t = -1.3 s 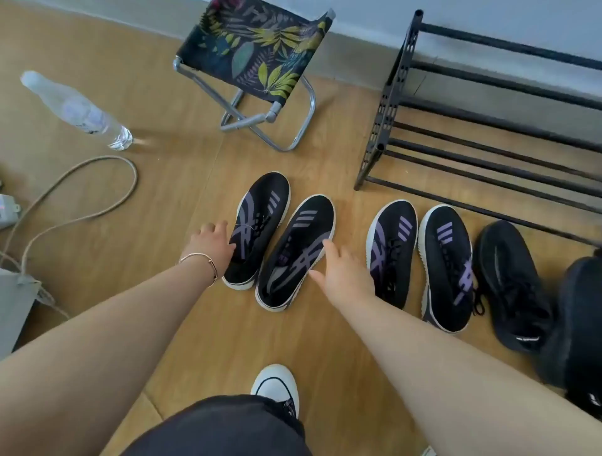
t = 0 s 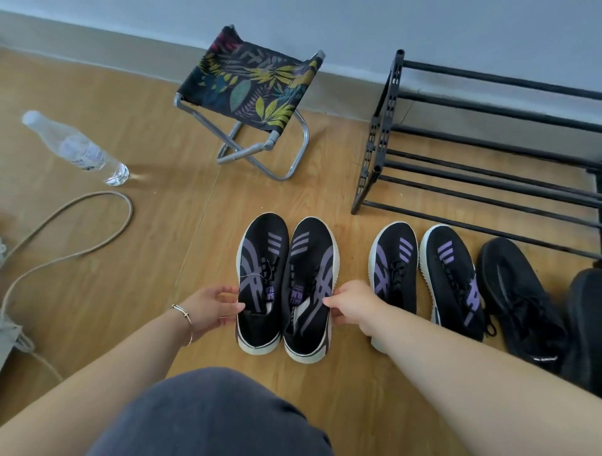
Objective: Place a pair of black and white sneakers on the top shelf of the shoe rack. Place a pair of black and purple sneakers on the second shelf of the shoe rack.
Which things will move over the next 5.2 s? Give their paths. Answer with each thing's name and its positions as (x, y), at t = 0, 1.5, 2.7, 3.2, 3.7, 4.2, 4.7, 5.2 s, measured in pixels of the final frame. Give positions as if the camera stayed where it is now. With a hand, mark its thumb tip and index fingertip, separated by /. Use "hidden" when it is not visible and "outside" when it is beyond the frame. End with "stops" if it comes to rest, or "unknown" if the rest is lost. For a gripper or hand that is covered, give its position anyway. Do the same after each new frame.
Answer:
black sneaker with grey-purple stripes and white sole: (261, 282) (427, 115) (442, 108) stops
black sneaker with grey-purple stripes and white sole: (310, 288) (496, 128) (509, 121) stops
black and purple sneaker: (393, 273) (393, 273) (393, 273) (393, 273) (386, 287) (397, 287) (402, 241) (413, 204)
black and purple sneaker: (452, 280) (452, 280) (452, 280) (452, 280) (448, 293) (450, 293) (455, 251) (460, 214)
left hand: (243, 310)/(242, 296) (403, 129)/(402, 124) (430, 208)/(412, 163) (392, 284)/(381, 243) (377, 316)/(363, 306) (379, 321)/(380, 306) (386, 273)/(378, 258) (401, 208)/(397, 200)
right hand: (324, 301)/(324, 301) (513, 137)/(511, 143) (523, 224)/(545, 194) (484, 309)/(488, 287) (472, 327)/(474, 315) (474, 327)/(475, 319) (472, 285)/(473, 269) (477, 227)/(477, 215)

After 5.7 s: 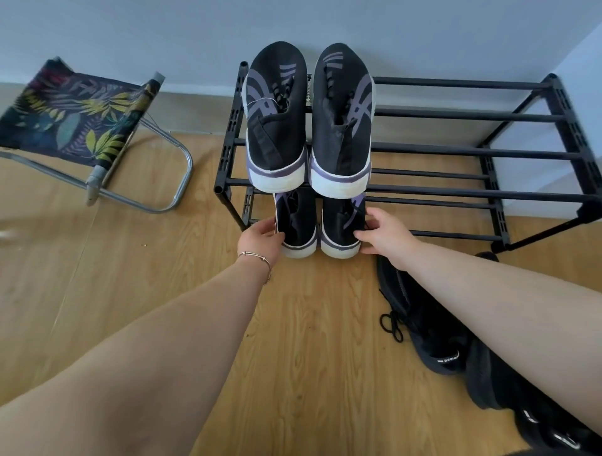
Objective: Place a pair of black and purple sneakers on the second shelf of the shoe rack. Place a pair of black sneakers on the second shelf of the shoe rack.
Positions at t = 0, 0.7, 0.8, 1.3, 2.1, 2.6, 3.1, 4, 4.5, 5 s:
black and purple sneaker: (295, 216) (285, 209) stops
black and purple sneaker: (342, 219) (328, 212) (328, 213) (341, 190) stops
all-black sneaker: (423, 315) (423, 315) (423, 315) (423, 315) (423, 315) (423, 315) (447, 307) (427, 308) (410, 307) (414, 309)
all-black sneaker: (491, 374) (491, 374) (491, 374) (491, 374) (491, 374) (491, 374) (500, 335) (471, 332) (463, 335) (449, 334)
left hand: (280, 233)/(275, 218) (271, 213)/(262, 194) (272, 213)/(263, 196) (283, 233)/(265, 200) (361, 277)/(340, 233) (411, 306)/(379, 270) (437, 318)/(393, 277) (399, 316)/(391, 274) (388, 322)/(362, 300) (391, 324)/(374, 306)
right hand: (355, 236)/(358, 210) (341, 217)/(348, 193) (341, 215)/(347, 192) (347, 229)/(354, 195) (463, 298)/(460, 261) (511, 313)/(530, 292) (502, 310)/(511, 304) (466, 324)/(494, 292) (468, 340)/(479, 310) (462, 348)/(466, 331)

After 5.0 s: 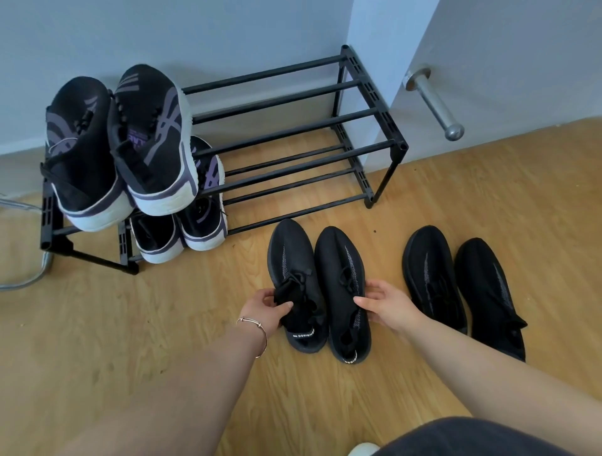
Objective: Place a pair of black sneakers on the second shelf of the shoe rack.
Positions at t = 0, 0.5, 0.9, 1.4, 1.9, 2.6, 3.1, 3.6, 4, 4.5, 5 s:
all-black sneaker: (296, 285) (292, 278) (284, 245) (277, 208) (277, 194) (276, 192) (268, 173) (268, 172) stops
all-black sneaker: (342, 293) (341, 289) (332, 246) (320, 201) (317, 191) (317, 189) (307, 165) stops
left hand: (292, 305)/(278, 294) (286, 299)/(273, 287) (277, 264)/(264, 252) (270, 224)/(259, 218) (262, 205)/(258, 199) (287, 237)/(259, 209) (283, 214)/(258, 191) (281, 214)/(257, 192) (277, 211)/(253, 189) (289, 238)/(279, 195) (345, 226)/(339, 161)
right hand: (355, 302)/(359, 285) (352, 294)/(358, 277) (345, 251)/(355, 231) (330, 202)/(328, 189) (329, 194)/(336, 180) (325, 234)/(337, 194) (321, 201)/(330, 169) (322, 207)/(331, 169) (323, 215)/(336, 173) (353, 246)/(371, 196) (549, 286)/outside

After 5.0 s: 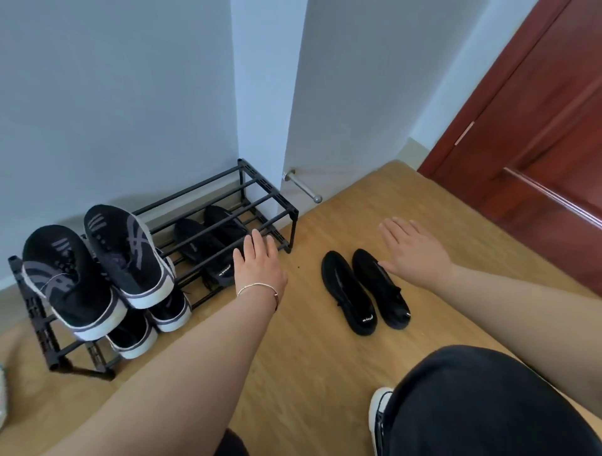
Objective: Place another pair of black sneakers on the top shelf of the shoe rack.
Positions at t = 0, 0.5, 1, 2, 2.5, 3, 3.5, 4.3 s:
all-black sneaker: (349, 292) (349, 292) (349, 292) (353, 288) (349, 276) (315, 268) (260, 242) (209, 220)
all-black sneaker: (381, 288) (381, 288) (381, 288) (379, 287) (380, 276) (356, 266) (304, 234) (245, 204)
left hand: (282, 266)/(266, 233) (325, 261)/(309, 235) (339, 283)/(321, 270) (349, 304)/(337, 302) (344, 294)/(330, 289) (309, 285)/(293, 278) (256, 260)/(244, 255) (206, 228)/(201, 230)
right hand: (377, 259)/(382, 220) (384, 264)/(386, 236) (390, 284)/(390, 268) (387, 291)/(388, 287) (388, 282)/(390, 277) (363, 268)/(364, 260) (312, 230)/(315, 222) (248, 199)/(250, 198)

